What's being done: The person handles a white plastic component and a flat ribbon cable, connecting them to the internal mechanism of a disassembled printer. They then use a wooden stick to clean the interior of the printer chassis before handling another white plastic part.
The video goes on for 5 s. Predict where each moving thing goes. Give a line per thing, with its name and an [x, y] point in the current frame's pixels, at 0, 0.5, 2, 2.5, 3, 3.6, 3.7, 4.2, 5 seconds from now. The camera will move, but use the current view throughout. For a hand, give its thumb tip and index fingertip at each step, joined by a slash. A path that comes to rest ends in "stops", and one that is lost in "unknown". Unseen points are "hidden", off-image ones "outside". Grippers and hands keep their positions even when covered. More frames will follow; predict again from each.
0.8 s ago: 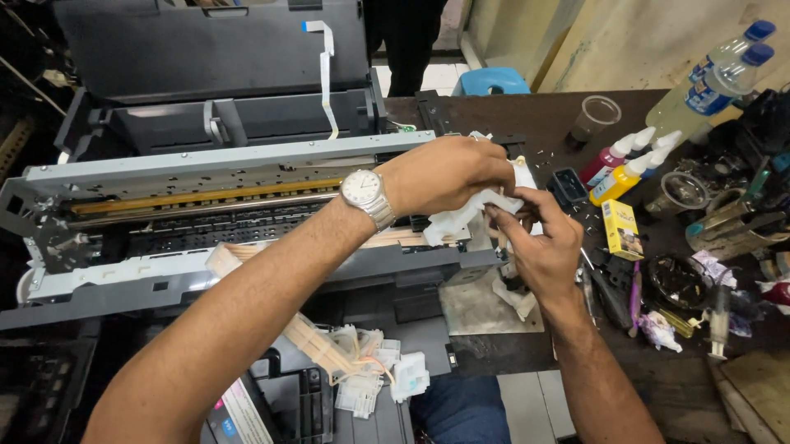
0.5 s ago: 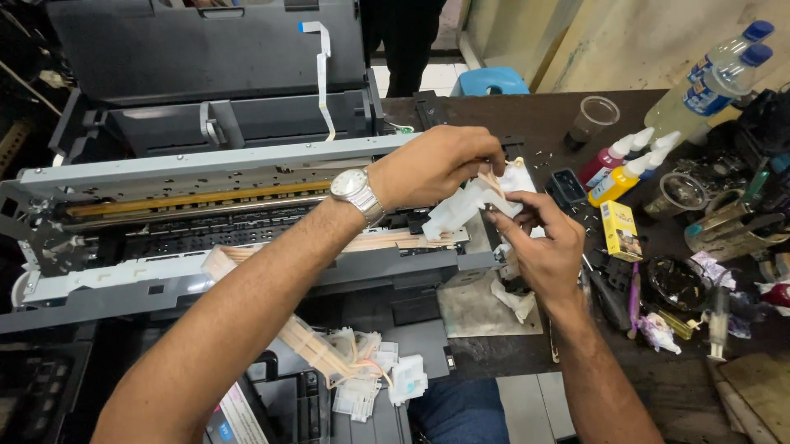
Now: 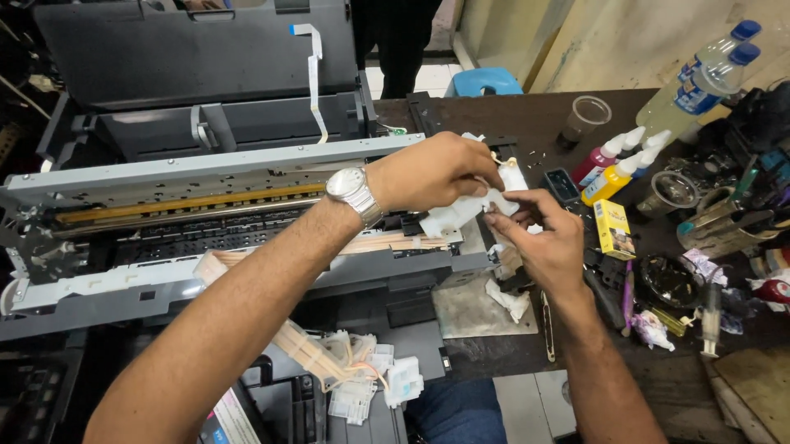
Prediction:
white translucent plastic tube holder: [464, 211] [487, 220] [474, 232] [479, 232] [499, 238] [507, 238] [509, 237] [515, 237] [505, 237]
flat peach ribbon of ink tubes: hidden hidden [507, 199] [506, 200] [547, 225] [554, 220] [561, 220] [529, 182] [510, 205]
left hand: [486, 190]/[500, 189] [485, 198]/[496, 207] [503, 179]/[513, 180] [500, 175]/[509, 177] [522, 210]/[550, 144] [541, 240]/[529, 211] [538, 247]/[531, 213] [513, 211]/[505, 210] [519, 228]/[495, 221]
right hand: [489, 216]/[506, 194] [500, 220]/[509, 201] [515, 242]/[512, 231] [520, 247]/[524, 238] [518, 248]/[524, 239] [516, 248]/[521, 237] [517, 249]/[524, 236] [512, 253]/[515, 233] [520, 265]/[544, 213]

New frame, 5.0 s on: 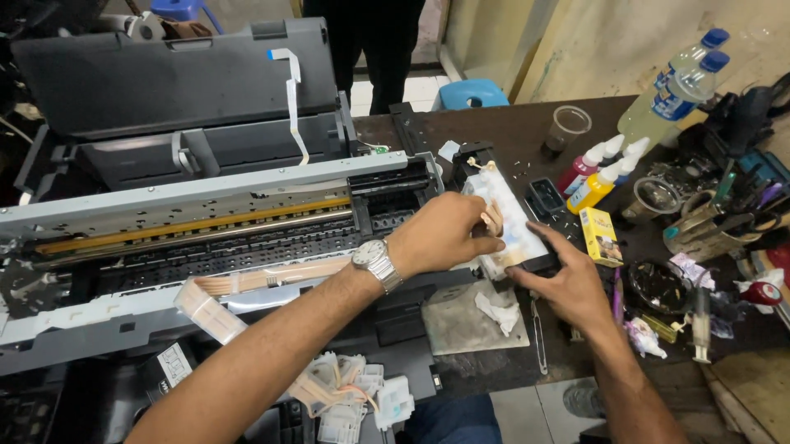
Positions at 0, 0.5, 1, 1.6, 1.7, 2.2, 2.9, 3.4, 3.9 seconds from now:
flat peach ribbon of ink tubes: [491, 218] [502, 206] [499, 216] [465, 237] [465, 238] [471, 234] [473, 206] stops
black printhead carriage: [389, 201] [389, 201] [389, 201] [389, 201] [389, 201] [389, 201] [386, 193] [381, 198] [259, 208]
left hand: [501, 241]/[477, 234] [521, 234]/[509, 223] [518, 233]/[524, 216] [466, 236]/[491, 236] [460, 236]/[488, 233] [466, 240]/[477, 229] [429, 201]/[444, 195] [430, 207]/[434, 214] [331, 227]/[333, 234]
right hand: [507, 277]/[528, 224] [499, 270]/[516, 209] [490, 256]/[501, 233] [478, 263]/[491, 244] [474, 262]/[481, 239] [472, 260]/[470, 237] [480, 212]/[476, 221] [480, 210]/[473, 222] [477, 204]/[472, 227]

